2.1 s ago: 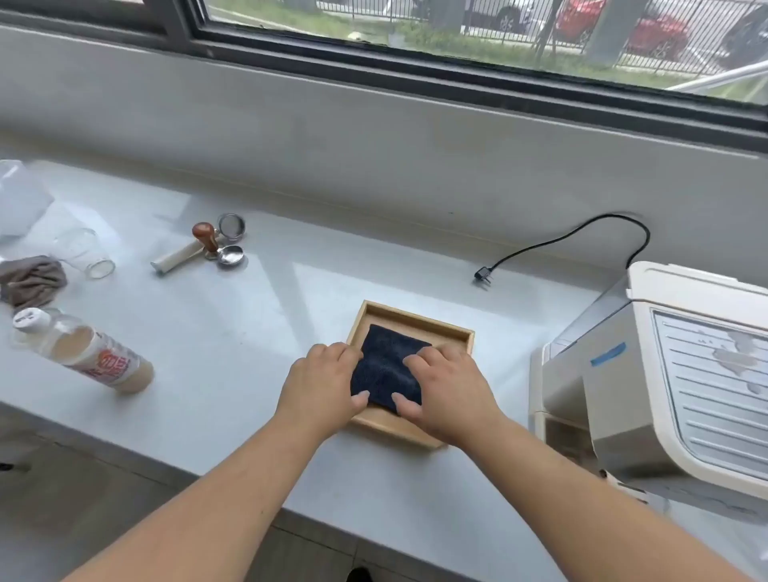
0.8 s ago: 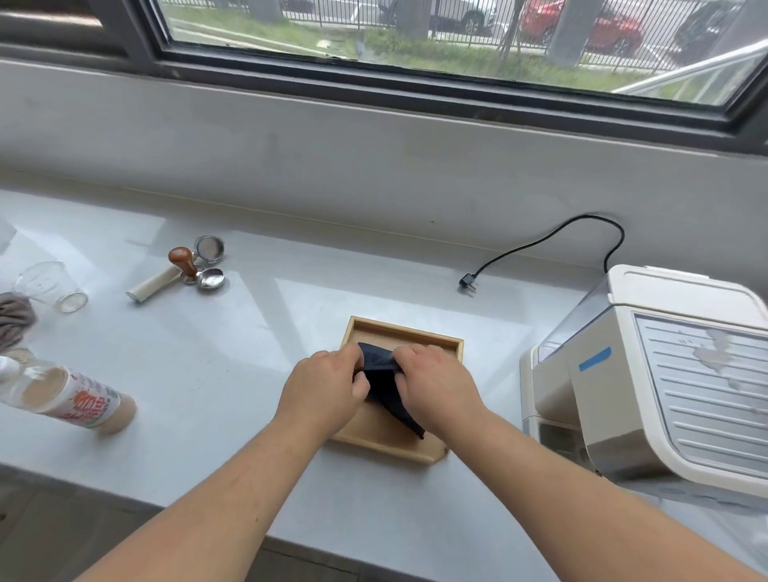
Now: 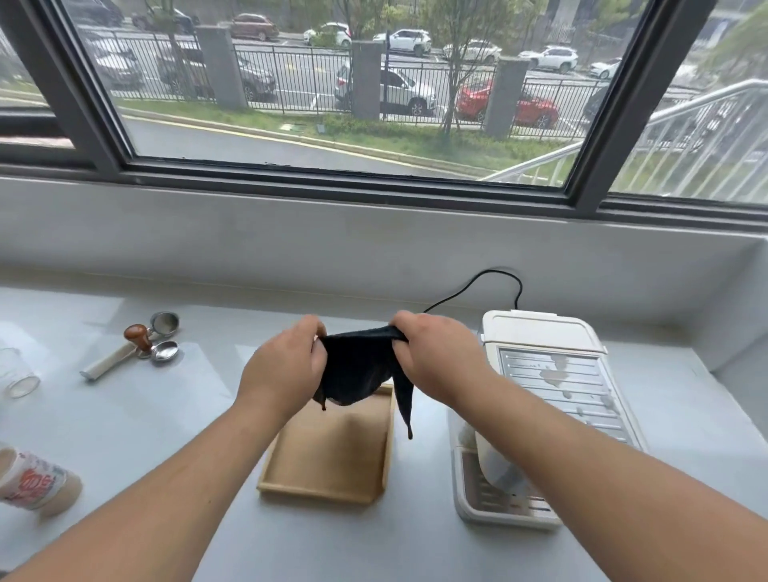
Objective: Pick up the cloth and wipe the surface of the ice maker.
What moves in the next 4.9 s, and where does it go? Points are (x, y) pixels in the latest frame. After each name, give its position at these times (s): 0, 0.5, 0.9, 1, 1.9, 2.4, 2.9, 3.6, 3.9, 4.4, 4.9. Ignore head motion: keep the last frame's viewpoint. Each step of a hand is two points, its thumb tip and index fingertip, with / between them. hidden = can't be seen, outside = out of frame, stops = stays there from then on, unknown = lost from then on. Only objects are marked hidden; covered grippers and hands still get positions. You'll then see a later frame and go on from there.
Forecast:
dark navy cloth: (359, 362) (457, 289) (587, 253) (598, 266) (518, 337) (525, 341) (566, 362) (579, 412) (556, 370) (511, 319) (570, 371)
left hand: (309, 343)/(319, 342) (407, 238)/(408, 232) (526, 220)/(519, 219) (543, 234)/(528, 236) (572, 409)/(507, 326) (573, 402)/(512, 323) (590, 433)/(552, 339) (537, 366)/(516, 338) (525, 367)/(515, 337) (513, 370)/(521, 346) (569, 403)/(549, 365)
right hand: (400, 335)/(400, 338) (524, 237)/(522, 246) (672, 183)/(654, 197) (682, 196)/(662, 208) (535, 342)/(511, 319) (534, 360)/(511, 322) (558, 406)/(523, 361) (594, 451)/(575, 392) (572, 388)/(562, 342) (509, 350)/(494, 313) (532, 425)/(502, 387)

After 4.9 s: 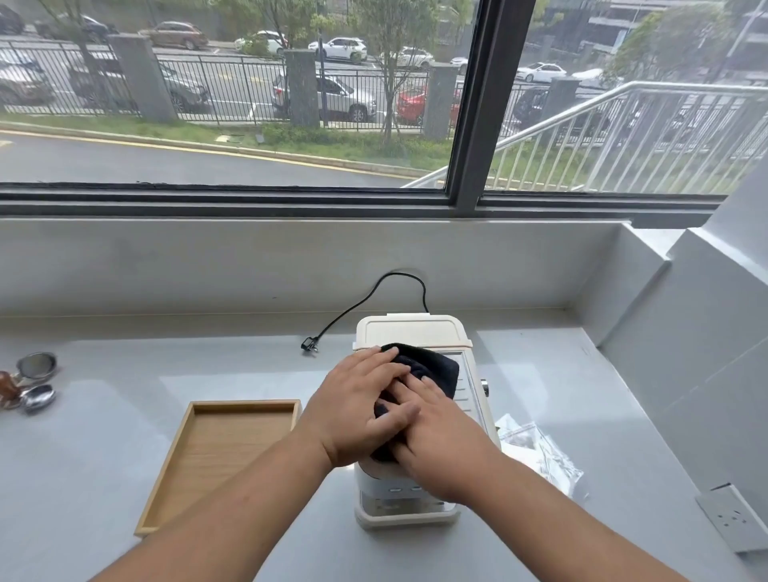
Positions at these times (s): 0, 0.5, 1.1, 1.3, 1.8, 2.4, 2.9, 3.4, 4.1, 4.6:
dark navy cloth: (418, 370) (415, 452) (442, 369) (440, 343) (453, 335) (479, 392) (469, 453) (427, 477) (335, 447) (339, 427)
left hand: (411, 403)/(408, 365) (414, 356)/(417, 354) (433, 377)/(408, 334) (447, 398)/(408, 334) (451, 405)/(417, 346) (446, 404)/(417, 348) (446, 401)/(417, 351) (401, 406)/(387, 393) (308, 436)/(310, 430) (328, 418)/(334, 417)
right hand: (380, 428)/(357, 394) (452, 499)/(411, 437) (476, 379)/(456, 339) (471, 348)/(461, 319) (482, 352)/(468, 355) (505, 423)/(496, 442) (475, 503)/(489, 488) (390, 518)/(400, 501) (300, 478)/(299, 459) (290, 468)/(313, 452)

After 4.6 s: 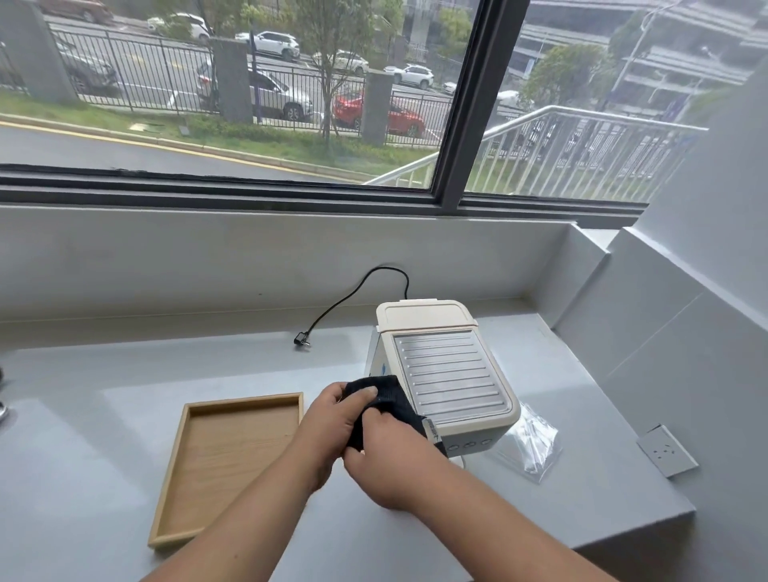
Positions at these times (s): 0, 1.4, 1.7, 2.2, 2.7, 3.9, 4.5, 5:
dark navy cloth: (384, 401) (374, 388) (374, 354) (364, 354) (362, 385) (409, 505) (452, 494) (473, 479)
left hand: (376, 393)/(371, 395) (371, 361)/(351, 359) (366, 322)/(364, 318) (360, 333)/(363, 329) (356, 365)/(359, 363) (390, 477)/(378, 491) (433, 477)/(427, 494) (472, 485)/(474, 488)
right hand: (350, 440)/(361, 426) (436, 394)/(417, 356) (433, 393)/(415, 357) (429, 395)/(413, 363) (429, 397)/(414, 365) (434, 396)/(420, 363) (478, 515)/(462, 498) (472, 499)/(474, 489)

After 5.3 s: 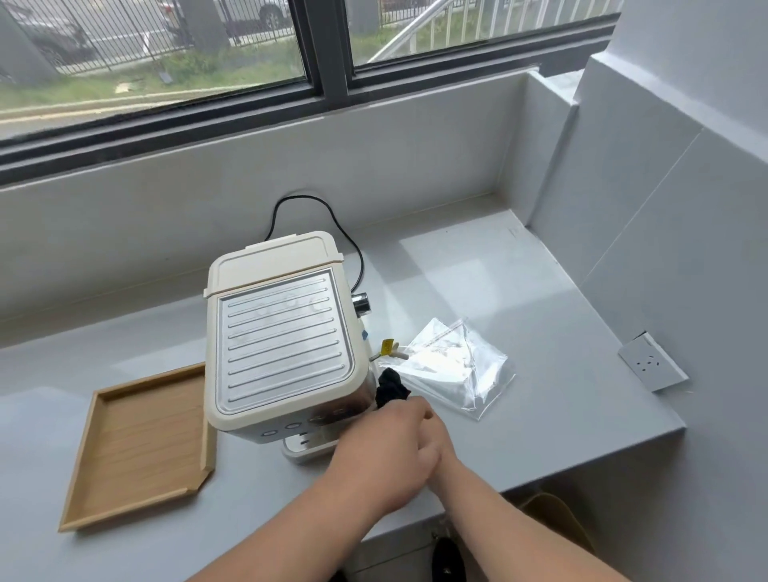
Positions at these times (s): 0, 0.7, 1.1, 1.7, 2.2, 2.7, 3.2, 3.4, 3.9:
dark navy cloth: (389, 389) (381, 409) (392, 383) (375, 333) (305, 243) (333, 271) (339, 306) (305, 322) (341, 323)
left hand: (433, 441)/(431, 414) (325, 308)/(289, 261) (325, 308)/(289, 259) (326, 308)/(289, 260) (324, 307)/(285, 259) (224, 278)/(234, 262) (235, 287)/(255, 303) (211, 283)/(247, 287) (298, 303)/(307, 250)
right hand: (397, 409)/(386, 419) (398, 383)/(387, 379) (388, 339)/(378, 342) (353, 271)/(343, 277) (287, 250)/(285, 241) (227, 313)/(229, 317) (230, 368)/(215, 354) (227, 363)/(211, 328) (314, 310)/(335, 276)

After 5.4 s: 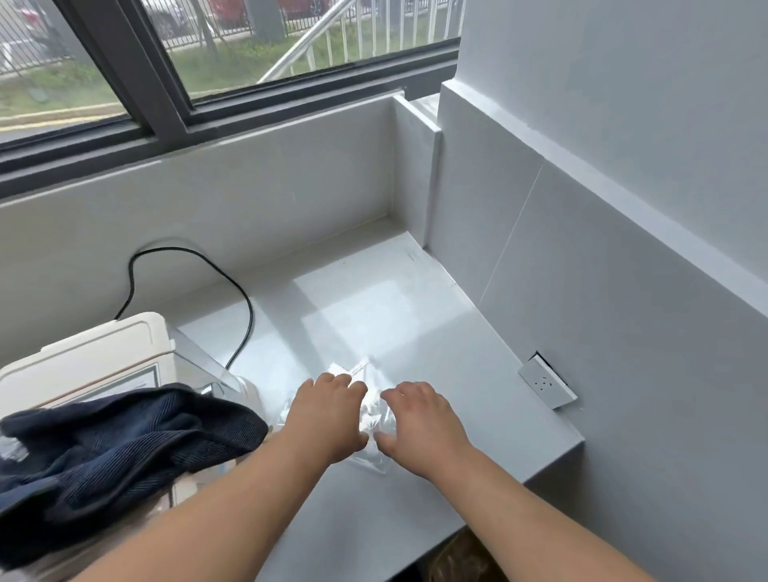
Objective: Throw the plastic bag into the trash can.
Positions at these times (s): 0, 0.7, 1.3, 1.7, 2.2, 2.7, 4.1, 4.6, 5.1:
clear plastic bag: (372, 406) (365, 411) (380, 403) (398, 408) (420, 501) outside outside outside (499, 571)
left hand: (365, 428)/(358, 390) (351, 447)/(354, 426) (360, 409)/(369, 403) (355, 403)/(367, 396) (364, 481)/(388, 468) (456, 571)/(475, 565) outside/(557, 573) (493, 578)/(505, 511) (491, 578)/(489, 517)
right hand: (376, 429)/(386, 395) (382, 449)/(386, 414) (395, 426)/(389, 408) (413, 420)/(416, 413) (439, 539)/(437, 526) outside outside outside outside

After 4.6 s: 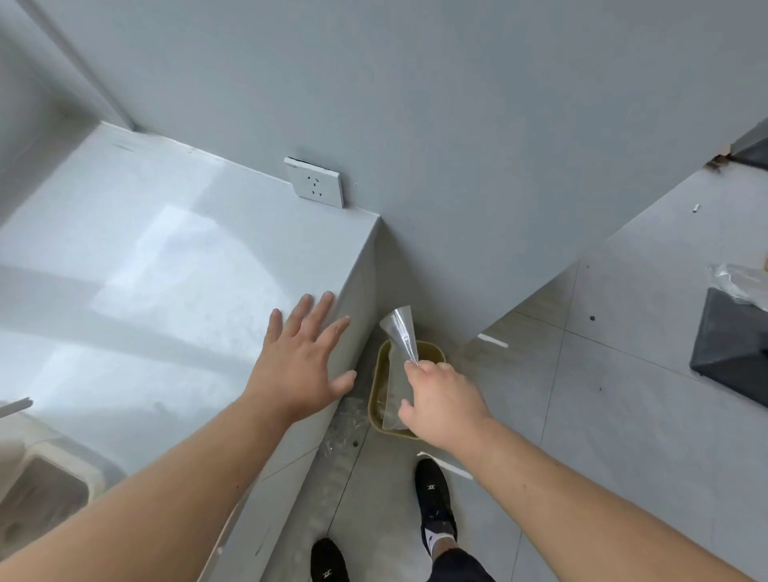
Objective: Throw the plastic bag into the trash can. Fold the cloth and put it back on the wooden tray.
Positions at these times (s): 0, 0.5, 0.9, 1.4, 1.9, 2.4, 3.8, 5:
clear plastic bag: (400, 366) (393, 370) (392, 374) (394, 372) (402, 371) (395, 370) (389, 471) hidden
left hand: (353, 369)/(343, 315) (356, 372)/(339, 332) (361, 370)/(341, 331) (359, 377)/(338, 335) (361, 376)/(336, 340) (362, 376)/(334, 343) (209, 289)/(100, 160) unknown
right hand: (405, 394)/(409, 363) (395, 394)/(403, 380) (393, 399)/(400, 391) (398, 395)/(403, 383) (396, 398)/(402, 379) (397, 393)/(408, 373) (239, 270)/(244, 144) unknown

